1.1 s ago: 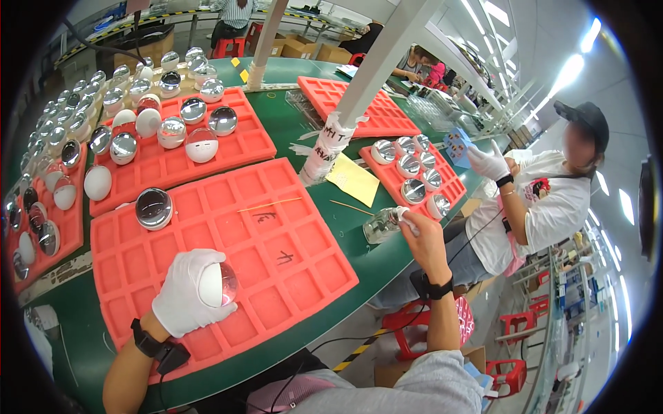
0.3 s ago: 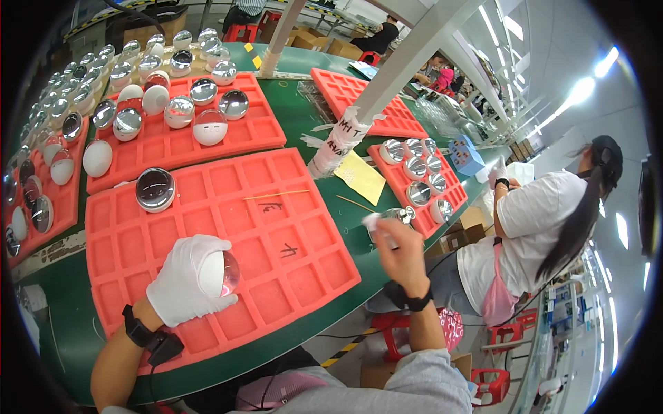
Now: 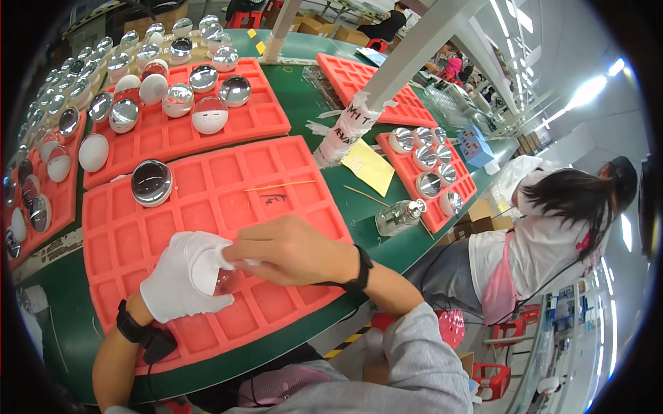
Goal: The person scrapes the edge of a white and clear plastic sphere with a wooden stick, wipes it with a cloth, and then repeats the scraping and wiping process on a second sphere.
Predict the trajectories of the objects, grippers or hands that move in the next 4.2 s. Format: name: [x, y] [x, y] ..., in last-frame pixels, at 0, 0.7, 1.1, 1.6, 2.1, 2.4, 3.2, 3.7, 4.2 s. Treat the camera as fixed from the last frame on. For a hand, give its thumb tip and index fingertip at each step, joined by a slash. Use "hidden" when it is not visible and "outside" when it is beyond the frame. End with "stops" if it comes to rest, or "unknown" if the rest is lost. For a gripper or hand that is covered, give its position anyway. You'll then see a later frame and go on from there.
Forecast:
white and clear plastic sphere: [215, 273] [224, 271] [224, 271] [226, 275] stops
small white cloth: [226, 257] [239, 241] [237, 249] [234, 251] [230, 252] [234, 248] [233, 243] [232, 250] [232, 256]
left hand: [226, 303]/[225, 251] [233, 298]/[232, 251] [233, 298]/[234, 250] [232, 300]/[231, 252] [232, 300]/[232, 248] [234, 300]/[232, 247] [241, 293]/[229, 242] stops

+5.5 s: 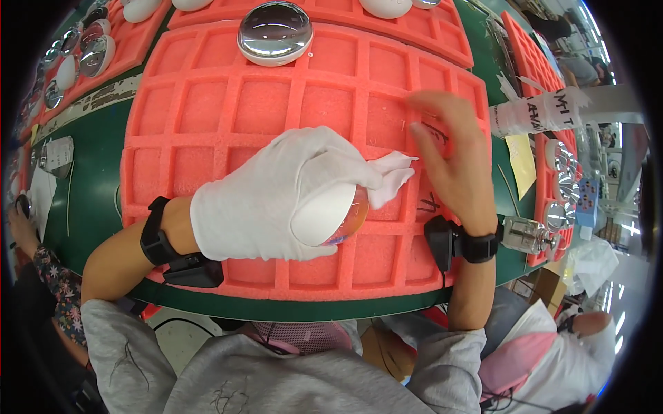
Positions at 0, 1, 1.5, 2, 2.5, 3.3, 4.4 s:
white and clear plastic sphere: [330, 212] [329, 208] [317, 195] [302, 182] [338, 196] [335, 203] [329, 202]
thin wooden stick: hidden [443, 143] [480, 124] [518, 105] [428, 117] [420, 128] [419, 128]
left hand: [323, 241]/[370, 180] [324, 243]/[368, 186] [302, 235]/[345, 173] [297, 224]/[331, 153] [334, 236]/[362, 170] stops
right hand: [427, 121]/[424, 111] [462, 134]/[456, 127] [427, 129]/[428, 119] [474, 94]/[460, 98] [400, 139]/[384, 156] [379, 156]/[368, 174] [372, 167]/[365, 179]

